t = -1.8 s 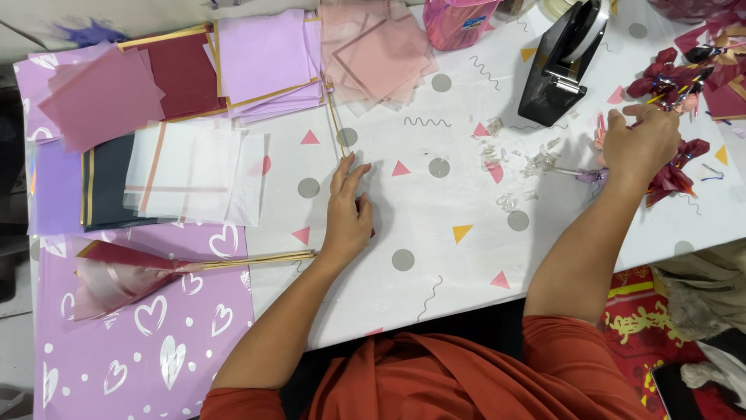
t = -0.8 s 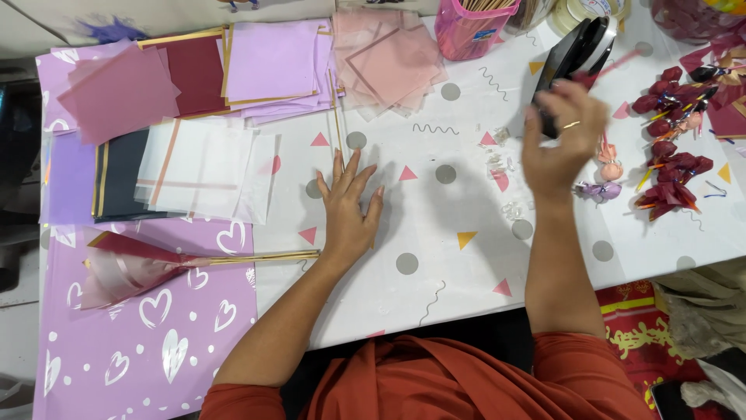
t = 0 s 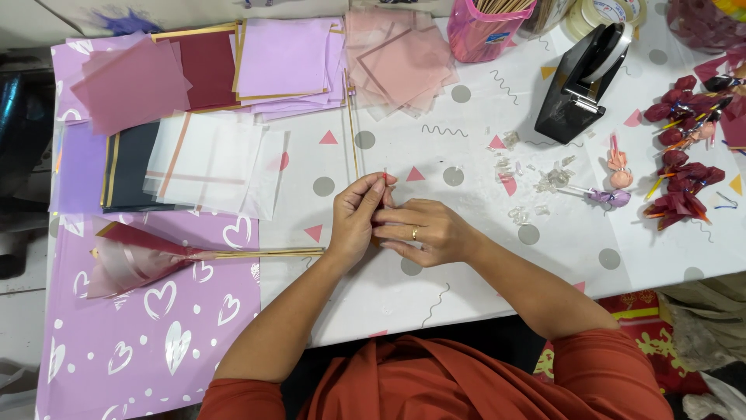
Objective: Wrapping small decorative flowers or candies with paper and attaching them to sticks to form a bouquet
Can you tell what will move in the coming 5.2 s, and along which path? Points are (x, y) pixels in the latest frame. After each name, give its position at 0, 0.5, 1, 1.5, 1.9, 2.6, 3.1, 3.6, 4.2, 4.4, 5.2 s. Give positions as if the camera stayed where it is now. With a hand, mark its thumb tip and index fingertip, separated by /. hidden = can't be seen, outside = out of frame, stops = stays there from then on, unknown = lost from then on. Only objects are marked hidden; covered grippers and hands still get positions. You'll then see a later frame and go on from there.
dark red paper-wrapped lollipop flower: (387, 196) (379, 211) (377, 215) (380, 220) (382, 229) (387, 234) (390, 233) (389, 233) (383, 229) (383, 228) (383, 222)
long wooden skewer: hidden hidden hidden hidden hidden hidden hidden hidden hidden (575, 72) (491, 147)
left hand: (378, 181)/(393, 178) (402, 198)/(410, 201) (405, 200)/(410, 204) (411, 208)/(412, 218) (414, 212)/(413, 218) (416, 214)/(412, 216) (415, 213)/(411, 216) (413, 213)/(410, 213) (406, 208)/(408, 210) (406, 207)/(407, 208) (403, 203)/(405, 204)
right hand: (387, 239)/(380, 234) (409, 192)/(405, 193) (408, 193)/(407, 201) (412, 194)/(410, 205) (437, 173)/(438, 177) (524, 153)/(520, 149) outside/(510, 10) outside outside/(564, 29) (522, 99)/(506, 104) (447, 176)/(449, 170)

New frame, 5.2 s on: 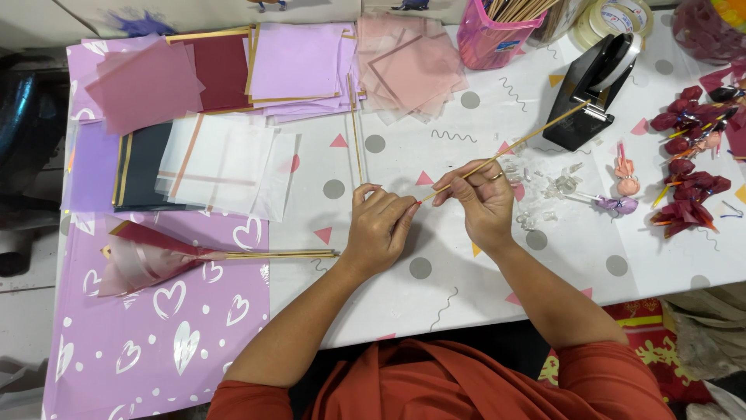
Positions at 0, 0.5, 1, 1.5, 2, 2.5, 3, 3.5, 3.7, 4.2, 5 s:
dark red paper-wrapped lollipop flower: (394, 224) hidden hidden hidden (380, 203) (386, 216) stops
long wooden skewer: (504, 152) (495, 171) (499, 196) (499, 197) (472, 141) (479, 121) (483, 145) (468, 128) stops
small piece of clear tape: hidden hidden hidden hidden hidden hidden hidden (603, 121) (597, 125) (583, 138) (435, 207)
left hand: (414, 205)/(417, 206) (402, 193)/(403, 194) (399, 195)/(406, 202) (402, 201)/(411, 207) (389, 186)/(394, 183) (403, 200)/(412, 202) (405, 202)/(413, 205) (403, 200)/(411, 198) (406, 202)/(414, 207) (410, 201)/(418, 212) (408, 202)/(419, 195)
right hand: (459, 179)/(460, 174) (433, 194)/(436, 190) (428, 193)/(434, 197) (431, 194)/(434, 200) (592, 108)/(602, 99) (607, 98)/(601, 107) (621, 100)/(620, 113) (615, 124)/(612, 131) (608, 134)/(607, 134) (587, 137)/(583, 143) (436, 206)/(441, 213)

